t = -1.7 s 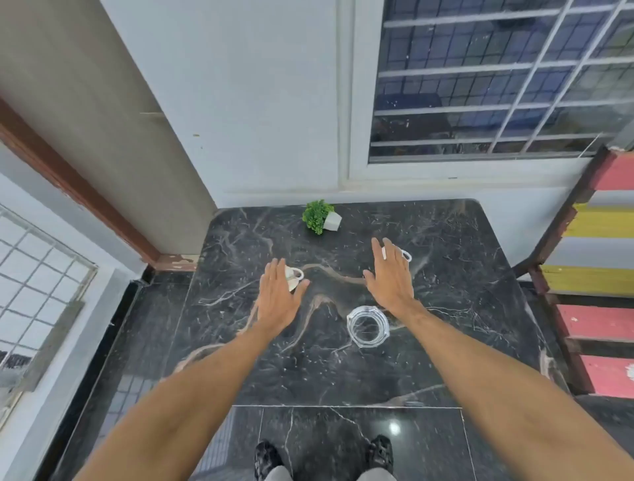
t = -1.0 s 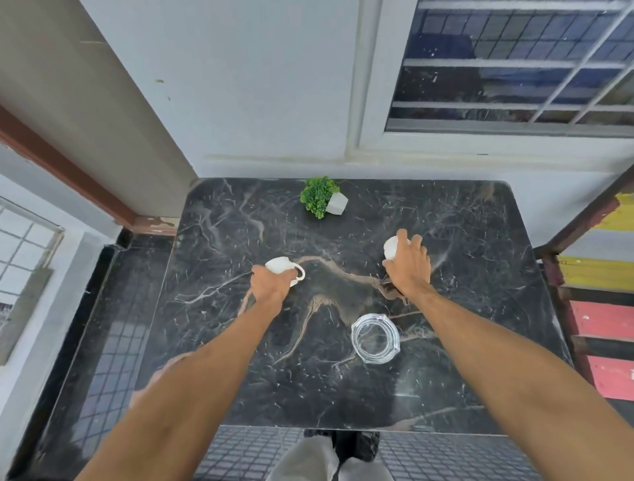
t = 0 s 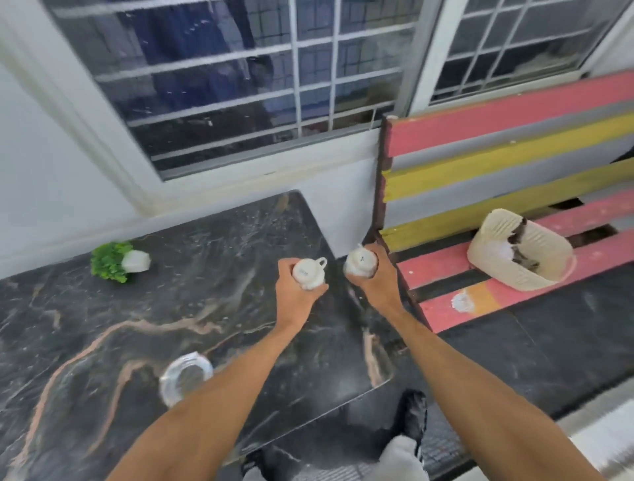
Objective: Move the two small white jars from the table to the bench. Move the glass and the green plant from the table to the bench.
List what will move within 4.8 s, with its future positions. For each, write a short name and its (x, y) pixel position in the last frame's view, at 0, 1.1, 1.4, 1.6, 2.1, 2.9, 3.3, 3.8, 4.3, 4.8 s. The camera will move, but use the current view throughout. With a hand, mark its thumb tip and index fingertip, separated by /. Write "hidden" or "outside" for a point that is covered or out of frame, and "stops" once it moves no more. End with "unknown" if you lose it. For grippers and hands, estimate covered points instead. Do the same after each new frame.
small white jar with handle: (308, 273) (412, 265) stops
small white jar with handle: (361, 262) (445, 256) stops
clear glass dish: (186, 380) (186, 380) (186, 380) (186, 380) (186, 380) (176, 380) (168, 335) (198, 297) (221, 285) (371, 278)
small green plant in white pot: (118, 261) (118, 261) (118, 261) (118, 261) (118, 261) (118, 261) (118, 261) (117, 247) (146, 247) (307, 252)
left hand: (326, 288)/(303, 265) (427, 269)/(407, 260) (430, 266)/(407, 258) (432, 273)/(401, 258) (371, 274)/(353, 259) (128, 347)/(119, 345) (130, 301)/(124, 302) (136, 237)/(114, 269) (163, 263)/(148, 264) (318, 272)/(305, 258)
right hand: (346, 273)/(362, 251) (442, 262)/(443, 251) (442, 265)/(446, 250) (443, 272)/(457, 245) (391, 270)/(389, 251) (181, 365)/(182, 350) (190, 320)/(182, 326) (213, 286)/(209, 282) (241, 278)/(236, 279) (392, 275)/(387, 274)

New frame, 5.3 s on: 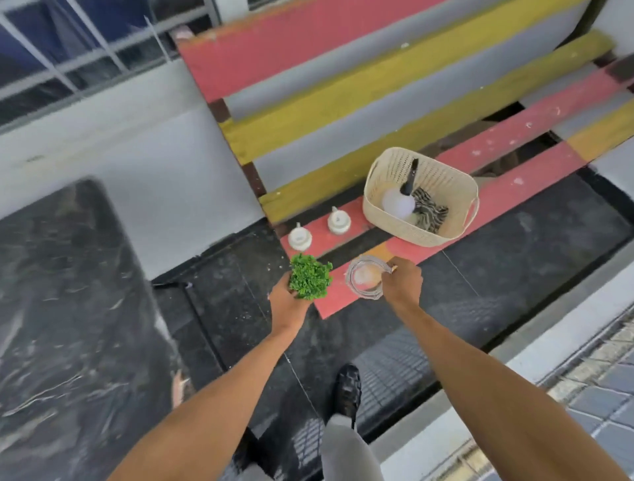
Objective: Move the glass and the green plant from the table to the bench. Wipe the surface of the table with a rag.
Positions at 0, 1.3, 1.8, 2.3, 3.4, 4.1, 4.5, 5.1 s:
small green plant in white pot: (309, 278) (332, 283) stops
white spray bottle with black nozzle: (401, 197) (401, 197) (402, 198) (404, 193) outside outside outside outside
black and white striped rag: (428, 210) (428, 210) (425, 208) (421, 205) (55, 343) outside (45, 246) outside
left hand: (320, 294)/(310, 277) (355, 257)/(340, 217) (405, 211)/(391, 168) (414, 179)/(411, 171) outside outside outside outside
right hand: (390, 279)/(385, 274) (436, 227)/(434, 224) (425, 219)/(434, 196) (435, 207)/(428, 201) (66, 348)/(62, 320) (1, 303)/outside (51, 245)/(54, 231) outside

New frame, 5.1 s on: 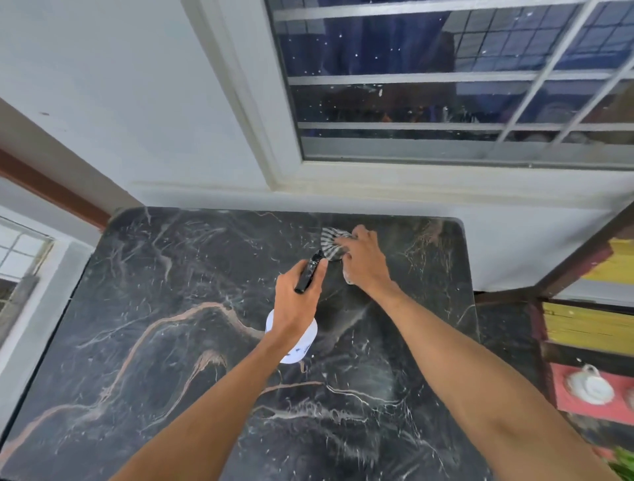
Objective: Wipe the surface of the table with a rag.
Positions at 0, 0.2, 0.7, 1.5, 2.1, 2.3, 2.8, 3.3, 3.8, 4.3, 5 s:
white spray bottle with black nozzle: (296, 319) (287, 317) (300, 317) (333, 307) (284, 299) (239, 316) (93, 339) (24, 320) outside (12, 335) (184, 360)
black and white striped rag: (338, 249) (349, 223) (364, 278) (414, 228) (366, 236) (350, 243) (258, 247) (170, 235) (100, 225) (205, 258) (319, 267)
left hand: (323, 260)/(313, 288) (313, 256)/(303, 284) (334, 257)/(318, 285) (369, 251)/(351, 276) (315, 242)/(303, 269) (271, 254)/(261, 282) (146, 272)/(131, 302) (72, 258)/(71, 288) (31, 253)/(23, 281) (63, 272)/(59, 302) (228, 287)/(211, 318)
right hand: (352, 253)/(338, 240) (359, 241)/(348, 220) (384, 294)/(368, 272) (427, 238)/(422, 220) (378, 251)/(370, 230) (359, 253)/(354, 236) (263, 254)/(267, 238) (177, 241)/(181, 228) (111, 229)/(104, 220) (213, 268)/(212, 253) (329, 276)/(327, 259)

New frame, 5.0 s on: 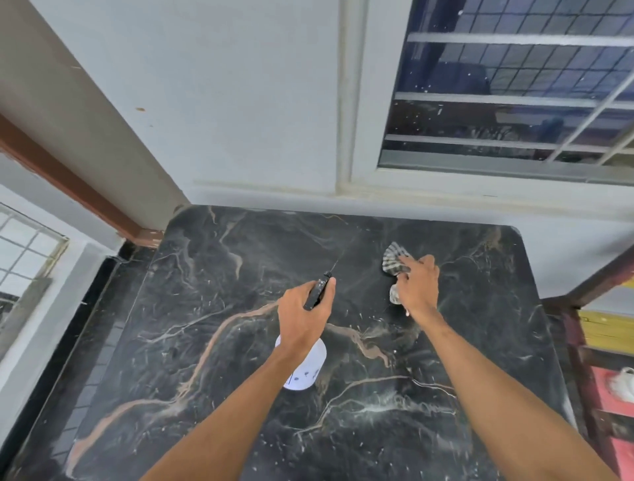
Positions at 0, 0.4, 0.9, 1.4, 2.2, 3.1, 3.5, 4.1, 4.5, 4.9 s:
white spray bottle with black nozzle: (304, 345) (270, 331) (179, 319) (87, 343) outside outside outside outside outside outside
black and white striped rag: (396, 266) (336, 242) (260, 225) (152, 260) (267, 341) (122, 385) (138, 320) (171, 449) (347, 420) (297, 399)
left hand: (331, 279)/(313, 309) (285, 268)/(272, 300) (187, 261)/(183, 290) (96, 279)/(96, 309) (155, 415)/(158, 451) outside (28, 479)/outside outside outside (208, 480)/outside
right hand: (406, 274)/(401, 259) (348, 249)/(339, 236) (266, 232)/(261, 222) (163, 257)/(151, 249) (279, 349)/(268, 330) (137, 395)/(122, 379) (150, 325)/(141, 313) (193, 462)/(170, 442) (360, 442)/(352, 411) (306, 423)/(299, 396)

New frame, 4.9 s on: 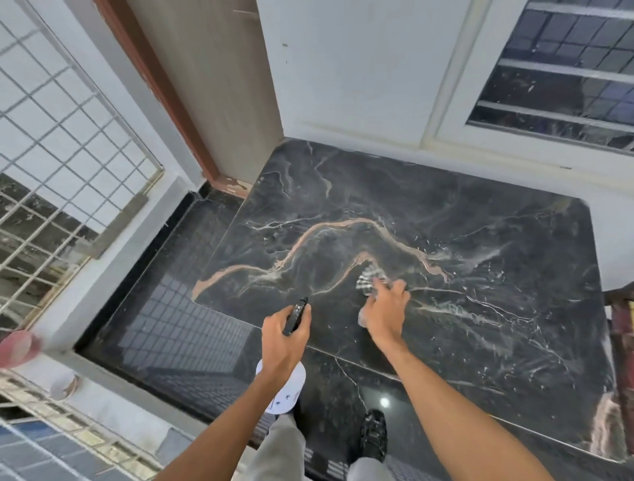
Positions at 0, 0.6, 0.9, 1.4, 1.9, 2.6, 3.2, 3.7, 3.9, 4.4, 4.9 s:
white spray bottle with black nozzle: (284, 368) (208, 274) (215, 264) (294, 310) (385, 391) (274, 344) (310, 346) (457, 414) (494, 420) (449, 364) (361, 308)
black and white striped rag: (371, 284) (282, 213) (286, 213) (396, 302) (543, 384) (367, 304) (391, 340) (603, 417) (587, 410) (549, 324) (460, 249)
left hand: (309, 308)/(293, 334) (235, 229)/(222, 248) (242, 221)/(230, 243) (337, 268)/(320, 289) (435, 358)/(416, 375) (324, 309)/(300, 326) (364, 322)/(337, 333) (517, 390)/(491, 403) (557, 396)/(529, 408) (487, 320)/(473, 338) (388, 263)/(372, 280)
right hand: (377, 301)/(373, 283) (289, 221)/(285, 210) (298, 222)/(288, 208) (404, 319)/(401, 300) (547, 408)/(552, 386) (371, 327)/(370, 301) (402, 362)/(400, 334) (607, 449)/(609, 422) (594, 440)/(593, 411) (554, 342)/(553, 322) (461, 267)/(461, 251)

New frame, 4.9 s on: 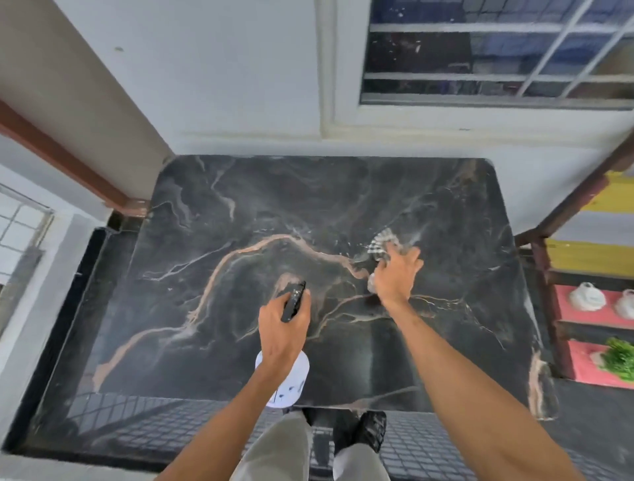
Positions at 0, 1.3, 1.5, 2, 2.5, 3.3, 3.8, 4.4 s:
white spray bottle with black nozzle: (285, 360) (301, 284) (354, 279) (379, 260) (319, 250) (155, 227) (145, 233) (123, 241)
black and white striped rag: (383, 249) (361, 253) (462, 236) (441, 184) (349, 189) (194, 166) (197, 161) (182, 161)
left hand: (307, 294)/(292, 323) (328, 234)/(314, 258) (383, 232)/(367, 251) (394, 212)/(382, 233) (327, 199)/(316, 224) (172, 179)/(158, 200) (158, 183)/(151, 207) (133, 190)/(130, 213)
right hand: (388, 269)/(385, 250) (376, 262)/(365, 245) (471, 250)/(468, 234) (445, 197)/(443, 185) (358, 198)/(348, 186) (204, 176)/(192, 161) (208, 170)/(200, 153) (190, 166)/(184, 155)

